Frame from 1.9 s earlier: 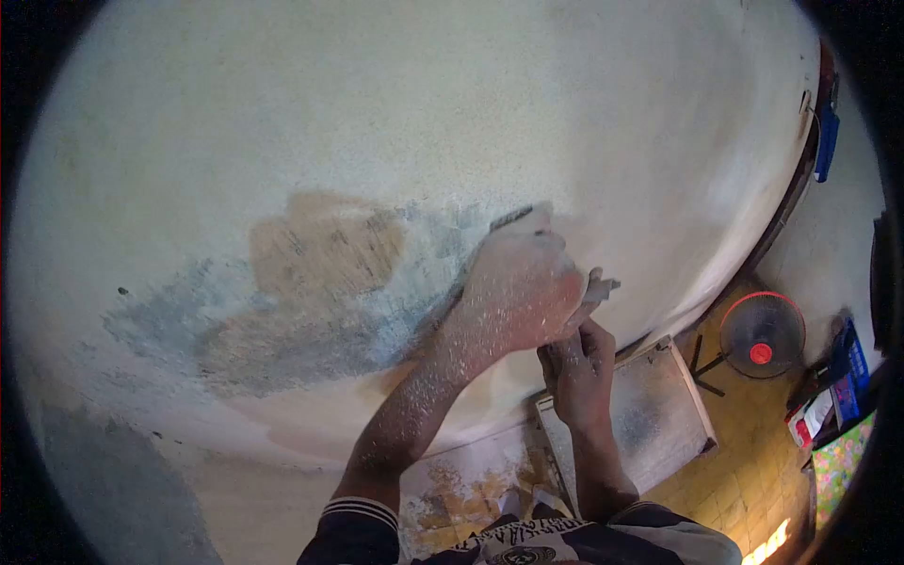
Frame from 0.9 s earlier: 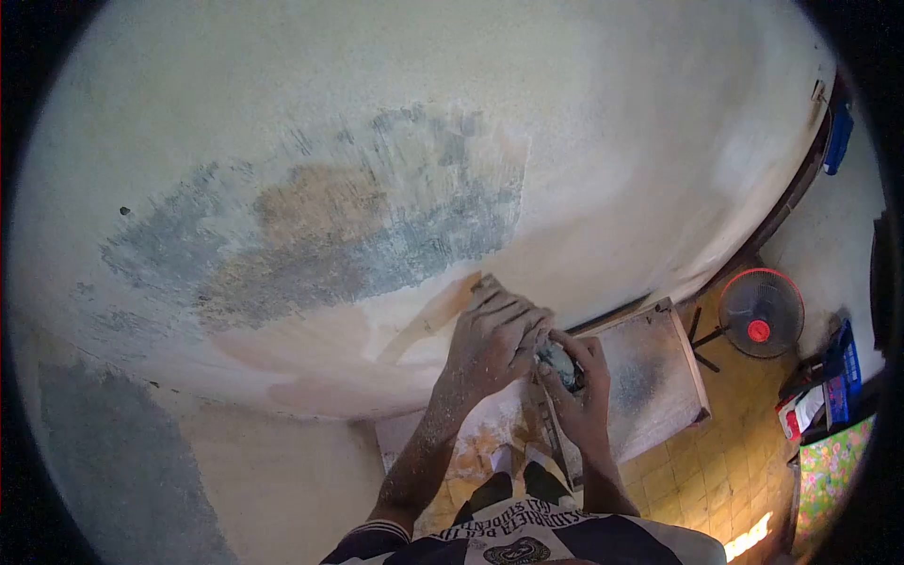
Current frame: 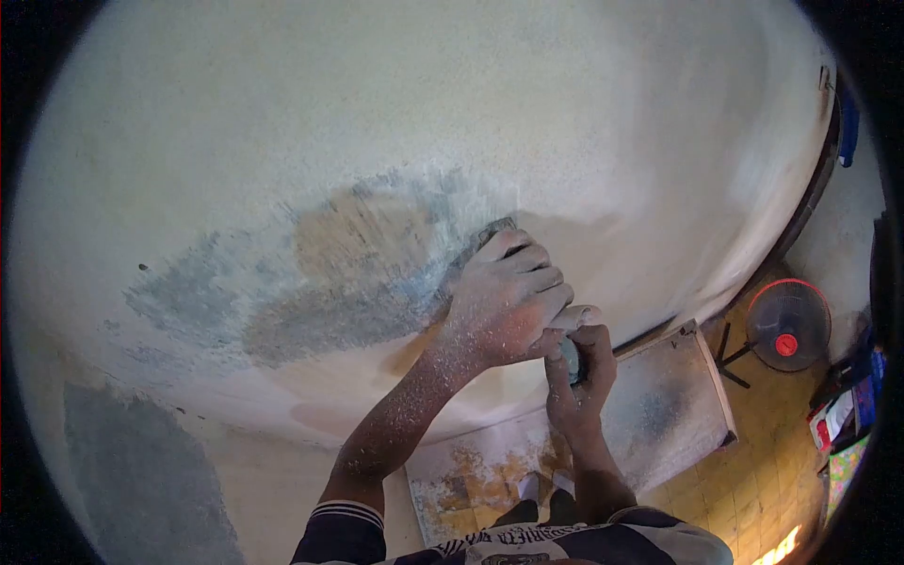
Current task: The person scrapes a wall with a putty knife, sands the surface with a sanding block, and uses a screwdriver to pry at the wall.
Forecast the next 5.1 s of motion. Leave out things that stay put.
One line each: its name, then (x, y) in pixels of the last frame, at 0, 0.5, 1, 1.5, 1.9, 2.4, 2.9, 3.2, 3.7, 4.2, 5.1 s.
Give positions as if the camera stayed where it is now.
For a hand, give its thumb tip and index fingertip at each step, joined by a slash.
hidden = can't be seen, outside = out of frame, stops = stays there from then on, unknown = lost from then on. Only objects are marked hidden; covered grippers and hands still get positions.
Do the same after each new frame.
putty knife with green handle: (548, 311) (544, 302) (552, 305) (554, 311) (557, 294) (556, 304) (548, 305) (546, 304) (534, 293) (501, 434) (410, 479)
small lighter: hidden hidden hidden hidden hidden hidden hidden hidden hidden (493, 427) (326, 544)
left hand: (575, 317)/(555, 302) (577, 291)/(550, 291) (584, 286)/(558, 293) (585, 279)/(560, 284) (584, 285)/(561, 286) (587, 285)/(565, 295) (578, 288)/(551, 292) (579, 292)/(554, 296) (569, 284)/(540, 284) (508, 418)/(502, 422) (309, 530)/(339, 508)
right hand: (548, 343)/(564, 336) (552, 341)/(559, 334) (565, 340)/(566, 336) (562, 343)/(566, 342) (563, 331)/(567, 331) (572, 333)/(574, 339) (554, 337)/(558, 338) (554, 342)/(558, 339) (538, 331)/(549, 331) (511, 458)/(516, 429) (427, 502)/(420, 468)

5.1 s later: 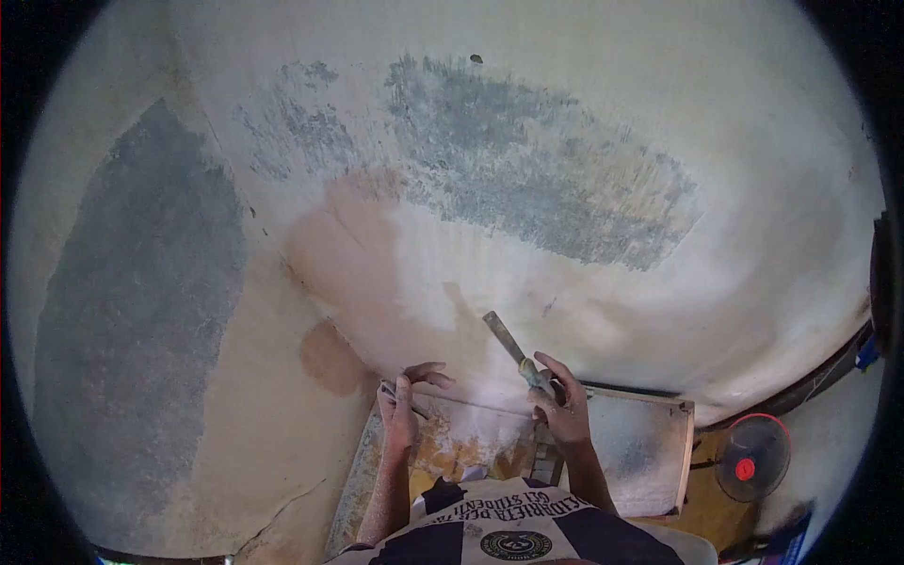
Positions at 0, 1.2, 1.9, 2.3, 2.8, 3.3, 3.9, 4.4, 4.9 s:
putty knife with green handle: (524, 366) (436, 389) (365, 351) (366, 319) (372, 290) (365, 236) (314, 190) (282, 183) (315, 184)
small lighter: (401, 400) (374, 424) (311, 349) (306, 324) (334, 322) (331, 267) (325, 249) (298, 257) (302, 258)
left hand: (404, 373)/(436, 368) (382, 412)/(415, 386) (318, 343)/(356, 326) (310, 315)/(348, 299) (351, 311)/(361, 276) (344, 259)/(354, 219) (336, 243)/(345, 197) (310, 251)/(321, 203) (314, 251)/(327, 205)
right hand: (531, 390)/(537, 360) (444, 423)/(449, 388) (364, 377)/(372, 358) (368, 342)/(370, 334) (377, 313)/(379, 293) (366, 255)/(376, 229) (317, 184)/(327, 200) (265, 182)/(273, 215) (330, 169)/(329, 196)

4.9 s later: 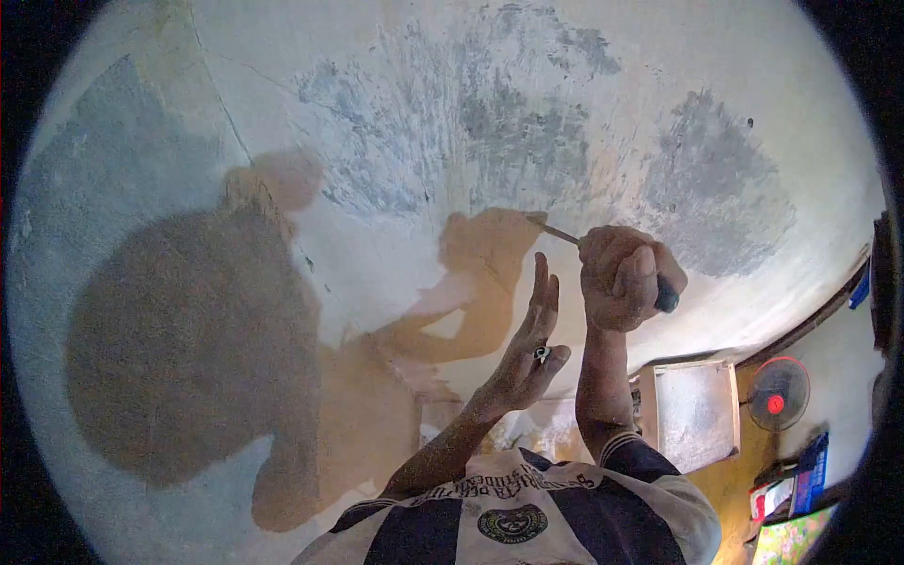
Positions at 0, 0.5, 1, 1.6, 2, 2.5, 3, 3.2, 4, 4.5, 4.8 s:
putty knife with green handle: (590, 247) (600, 260) (606, 264) (597, 276) (562, 250) (593, 271) (589, 267) (560, 253) (563, 250) (578, 273) (602, 283)
small lighter: (541, 355) (536, 358) (533, 360) (527, 352) (533, 350) (524, 347) (520, 349) (520, 346) (507, 336) (503, 342) (525, 344)
left hand: (573, 343)/(552, 265) (570, 349)/(551, 266) (567, 349)/(548, 266) (561, 347)/(532, 264) (565, 347)/(541, 268) (556, 341)/(534, 266) (547, 341)/(531, 265) (550, 340)/(534, 269) (532, 327)/(516, 270) (531, 330)/(517, 268) (551, 331)/(541, 267)
right hand: (662, 240)/(643, 275) (615, 258)/(601, 270) (656, 274)/(632, 289) (607, 275)/(599, 297) (562, 233)/(569, 258) (614, 287)/(598, 303) (580, 263)/(595, 291) (575, 262)/(572, 276) (531, 244)/(542, 253) (553, 276)/(563, 283) (622, 315)/(608, 314)

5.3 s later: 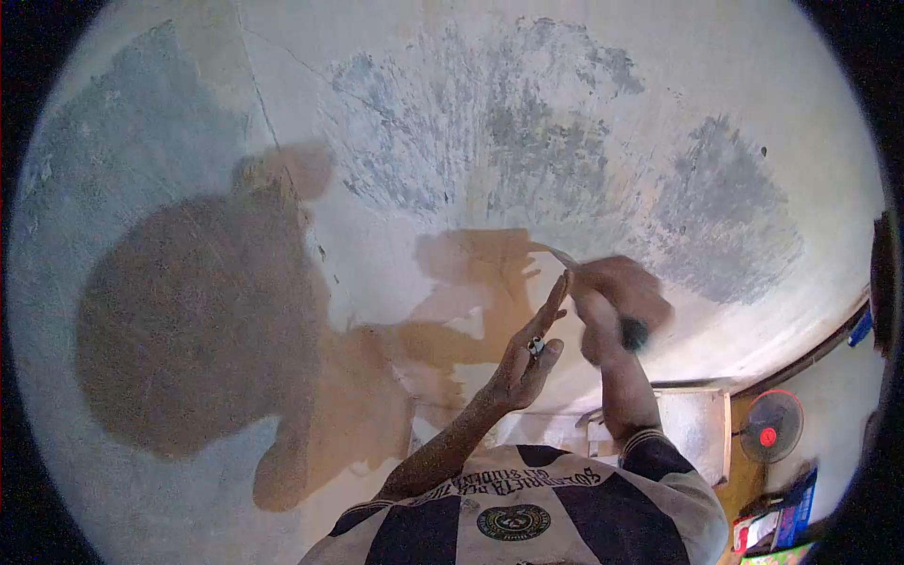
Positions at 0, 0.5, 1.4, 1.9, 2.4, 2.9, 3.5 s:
putty knife with green handle: (582, 273) (531, 263) (518, 252) (551, 271) (491, 261) (537, 257) (535, 258)
small lighter: (535, 347) (526, 345) (511, 349) (502, 355) (495, 359) (486, 357) (482, 360)
left hand: (562, 340)/(554, 281) (544, 345)/(533, 294) (534, 342)/(520, 282) (525, 336)/(510, 279) (516, 354)/(506, 303) (508, 349)/(496, 286) (507, 347)/(493, 283)
right hand: (578, 282)/(580, 292) (524, 241)/(528, 259) (503, 246)/(510, 252) (520, 270)/(535, 280) (471, 249)/(483, 254) (502, 266)/(507, 256) (519, 254)/(534, 255)

